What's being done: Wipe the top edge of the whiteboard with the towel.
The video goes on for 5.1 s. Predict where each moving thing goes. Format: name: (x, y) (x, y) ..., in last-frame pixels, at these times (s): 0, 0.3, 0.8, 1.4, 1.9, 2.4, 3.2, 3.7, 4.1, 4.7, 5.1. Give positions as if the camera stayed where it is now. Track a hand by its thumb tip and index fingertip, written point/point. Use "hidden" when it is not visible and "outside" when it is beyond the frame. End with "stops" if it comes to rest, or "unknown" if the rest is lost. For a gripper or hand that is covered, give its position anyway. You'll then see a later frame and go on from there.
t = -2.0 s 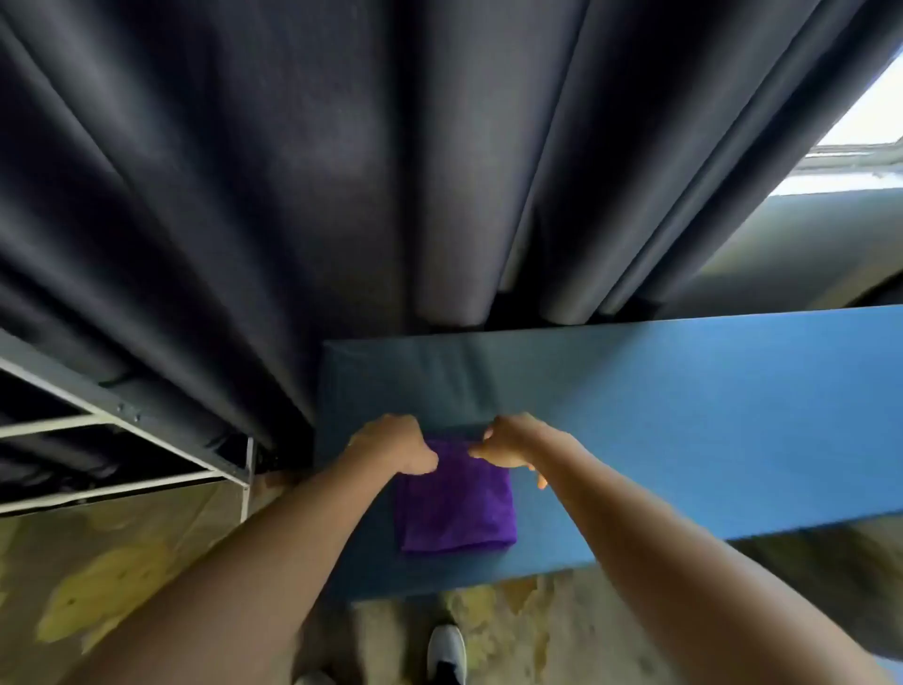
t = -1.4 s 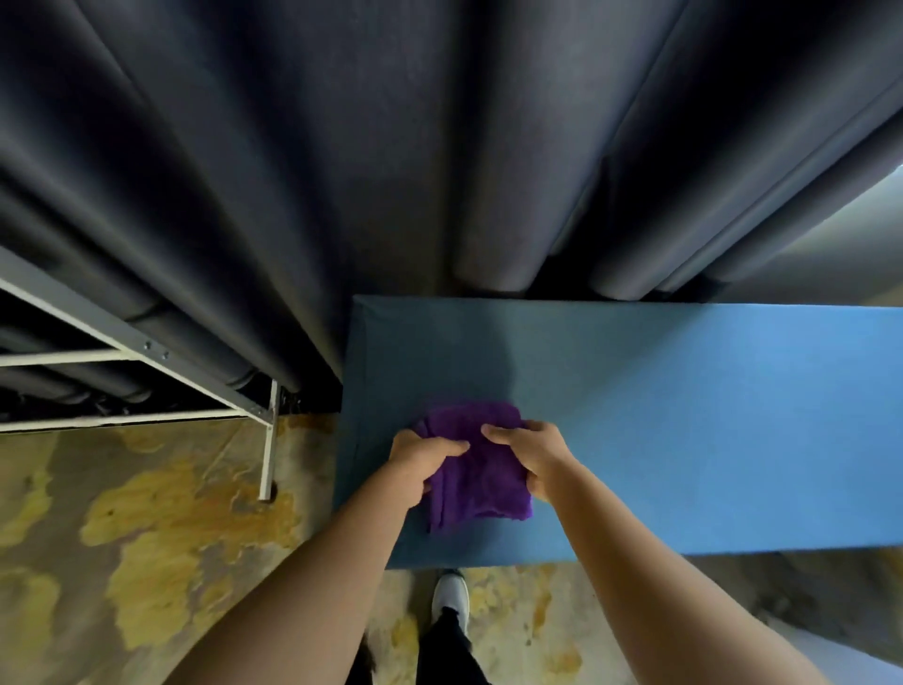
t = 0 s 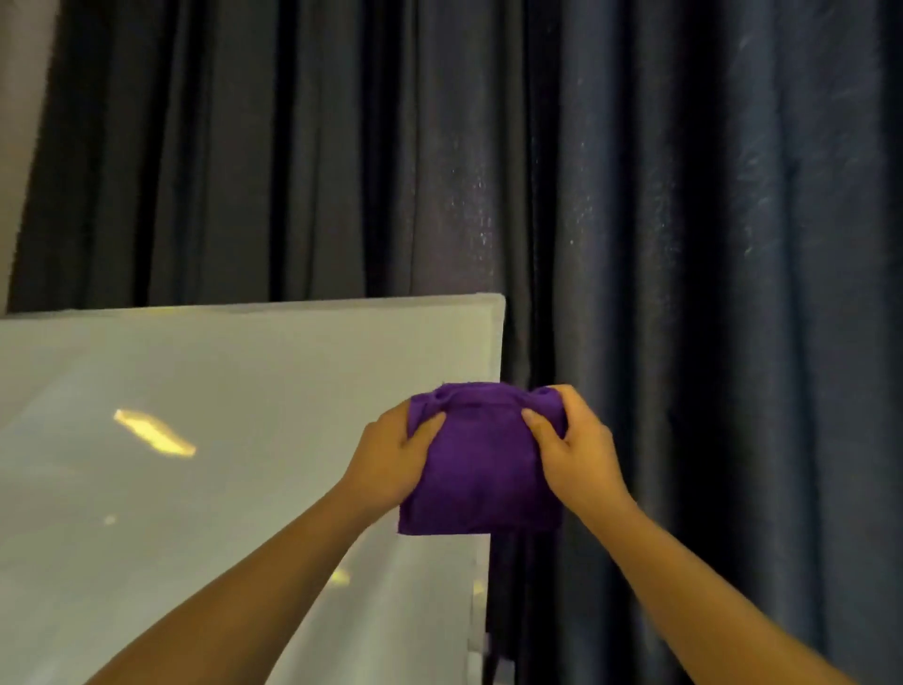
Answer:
purple towel: (483, 460) (423, 345) (287, 313) (288, 329) (297, 329) (281, 330) (291, 326) (370, 323) (395, 323) (283, 327) (291, 326)
left hand: (438, 410)/(444, 410) (400, 300)/(408, 301) (311, 267)/(319, 268) (280, 287)/(276, 311) (273, 293)/(278, 294) (274, 300)/(263, 305) (274, 295)/(266, 304) (264, 292)/(261, 306) (266, 291)/(258, 307) (276, 301)/(263, 306) (274, 292)/(270, 306)
right hand: (527, 413)/(529, 407) (463, 306)/(471, 303) (303, 265)/(326, 265) (286, 290)/(308, 296) (285, 307)/(331, 313) (269, 297)/(310, 310) (283, 288)/(318, 308) (364, 283)/(398, 305) (384, 280)/(424, 300) (275, 282)/(292, 302) (285, 284)/(313, 307)

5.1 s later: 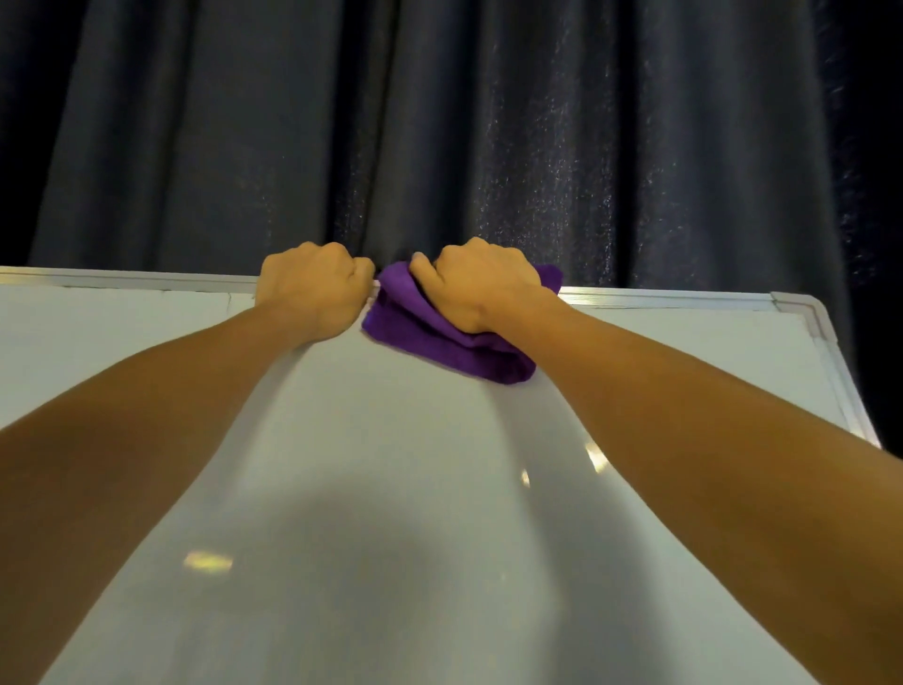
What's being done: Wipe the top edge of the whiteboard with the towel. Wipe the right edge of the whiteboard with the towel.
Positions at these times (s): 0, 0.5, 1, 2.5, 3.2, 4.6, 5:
purple towel: (451, 333) (615, 333) (642, 339) (761, 375) (839, 551) outside outside
left hand: (358, 269)/(345, 292) (335, 259)/(320, 293) (457, 280)/(455, 292) (561, 281)/(555, 292) (565, 283)/(552, 284) outside outside
right hand: (412, 254)/(451, 301) (583, 262)/(602, 293) (602, 261)/(626, 303) (826, 310)/(796, 363) outside/(874, 559) outside outside

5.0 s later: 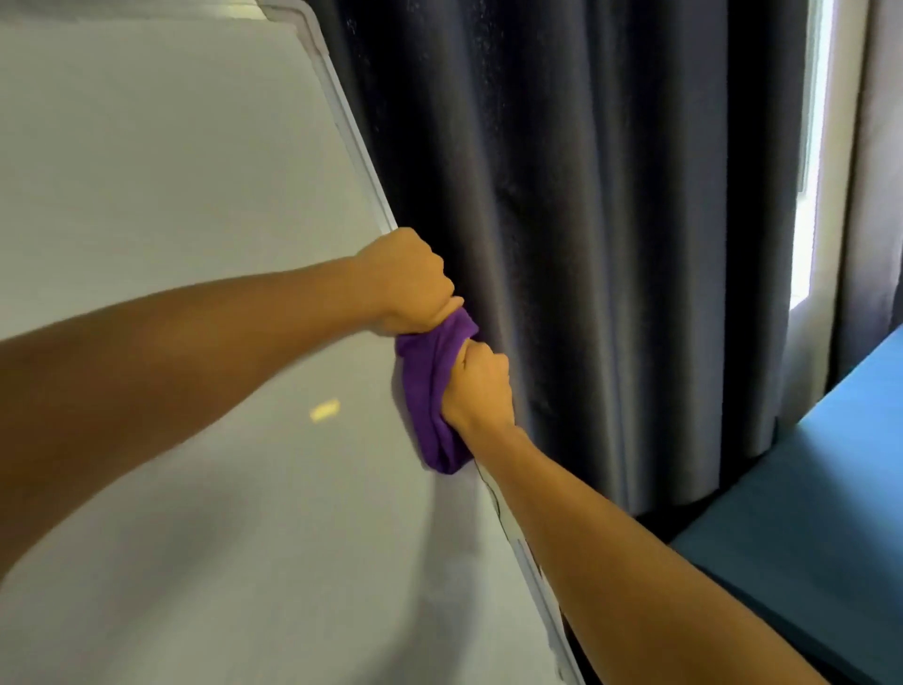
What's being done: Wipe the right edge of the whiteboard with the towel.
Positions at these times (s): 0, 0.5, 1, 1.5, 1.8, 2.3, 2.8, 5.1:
purple towel: (432, 387) (439, 424) (598, 431) (593, 565) (472, 537) (517, 641) (517, 620) outside
left hand: (465, 299)/(411, 298) (426, 287)/(397, 294) (423, 297)/(402, 301) (523, 425)/(503, 404) (534, 462)/(473, 431) (531, 459)/(461, 439) (529, 460)/(460, 439) (615, 682)/(603, 661)
right hand: (446, 356)/(450, 370) (453, 394)/(471, 407) (596, 420)/(587, 417) (627, 533)/(592, 518) (482, 511)/(529, 494) (547, 576)/(531, 607) (539, 560)/(528, 596) outside

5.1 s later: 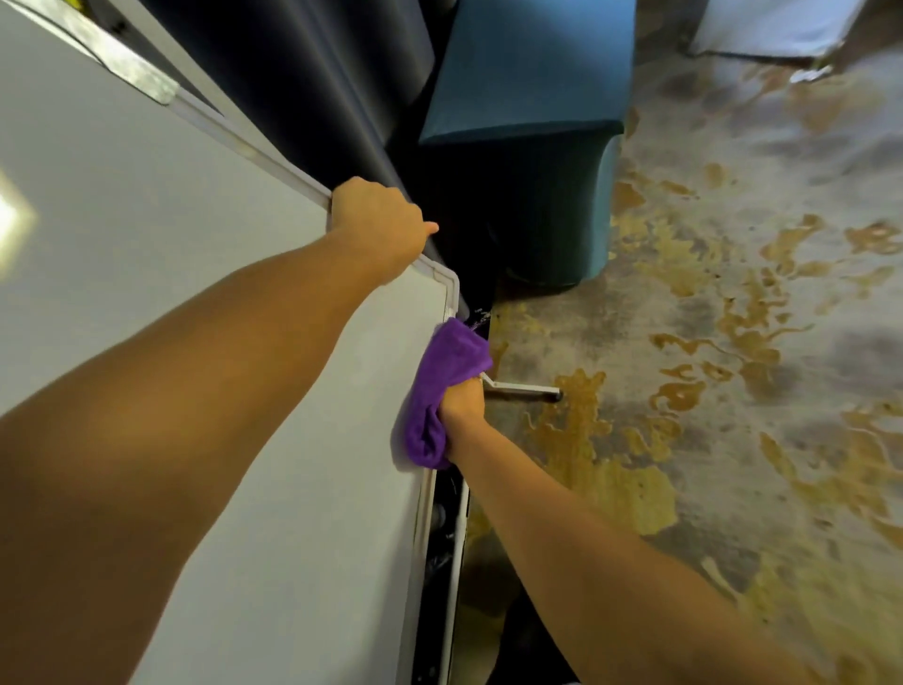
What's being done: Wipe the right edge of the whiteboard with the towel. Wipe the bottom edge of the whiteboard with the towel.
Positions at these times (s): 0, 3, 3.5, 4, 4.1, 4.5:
purple towel: (442, 384) outside outside outside outside outside
left hand: (416, 220)/(402, 219) outside outside outside unknown
right hand: (440, 377)/(431, 379) outside outside outside outside unknown

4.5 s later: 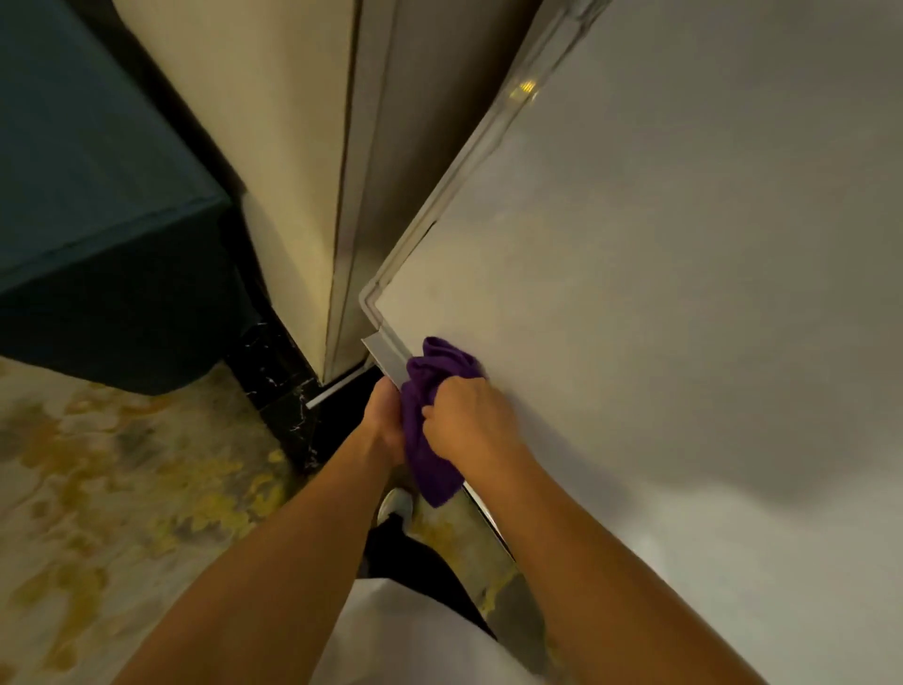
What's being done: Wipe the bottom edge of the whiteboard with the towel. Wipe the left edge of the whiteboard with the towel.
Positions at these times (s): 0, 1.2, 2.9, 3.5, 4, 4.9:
purple towel: (430, 410) (404, 377) (407, 214) (438, 191) outside outside
left hand: (408, 365)/(436, 364) (398, 346)/(421, 357) (411, 238)/(414, 226) unknown
right hand: (421, 391)/(429, 388) (410, 384)/(422, 388) (415, 183)/(412, 173) (452, 176)/(438, 149) outside outside

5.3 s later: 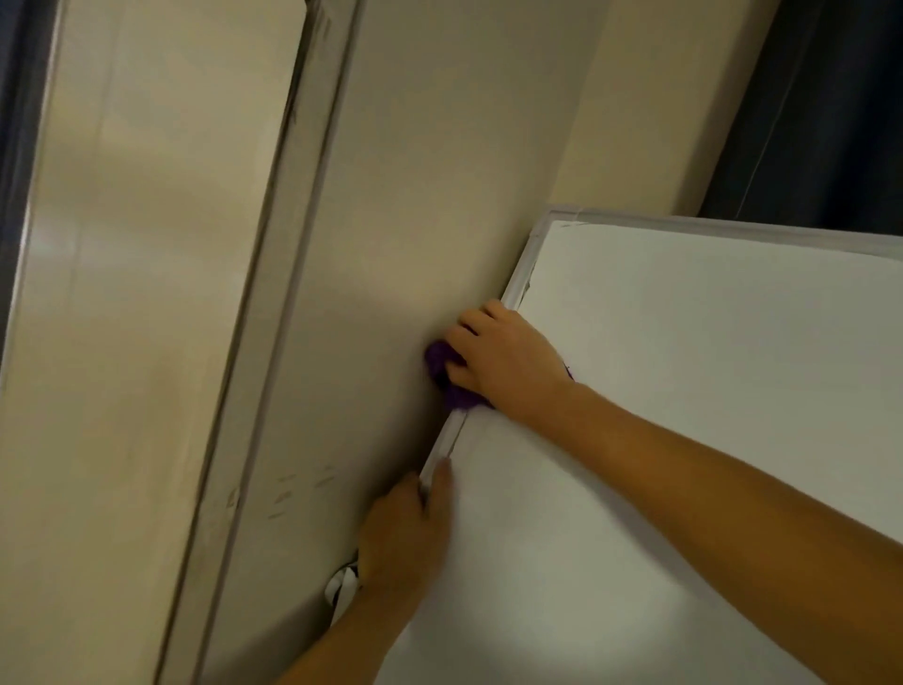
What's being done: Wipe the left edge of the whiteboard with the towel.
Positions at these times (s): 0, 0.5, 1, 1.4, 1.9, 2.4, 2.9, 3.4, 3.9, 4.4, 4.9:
purple towel: (456, 377) (464, 363) (473, 348) (511, 272) (587, 227) (744, 220) (892, 222) outside outside outside outside
left hand: (439, 459)/(433, 511) (419, 462)/(426, 469) (449, 408)/(447, 419) (479, 339)/(477, 366) (473, 331)/(478, 375) (474, 327)/(470, 370) (510, 295)/(498, 329) (832, 200)/(774, 236) (798, 189)/(752, 232) (788, 187)/(740, 236) outside
right hand: (446, 365)/(458, 356) (454, 361)/(461, 362) (474, 339)/(457, 312) (525, 277)/(506, 245) (582, 187)/(600, 186) (671, 230)/(717, 204) (816, 254)/(817, 230) outside outside outside outside

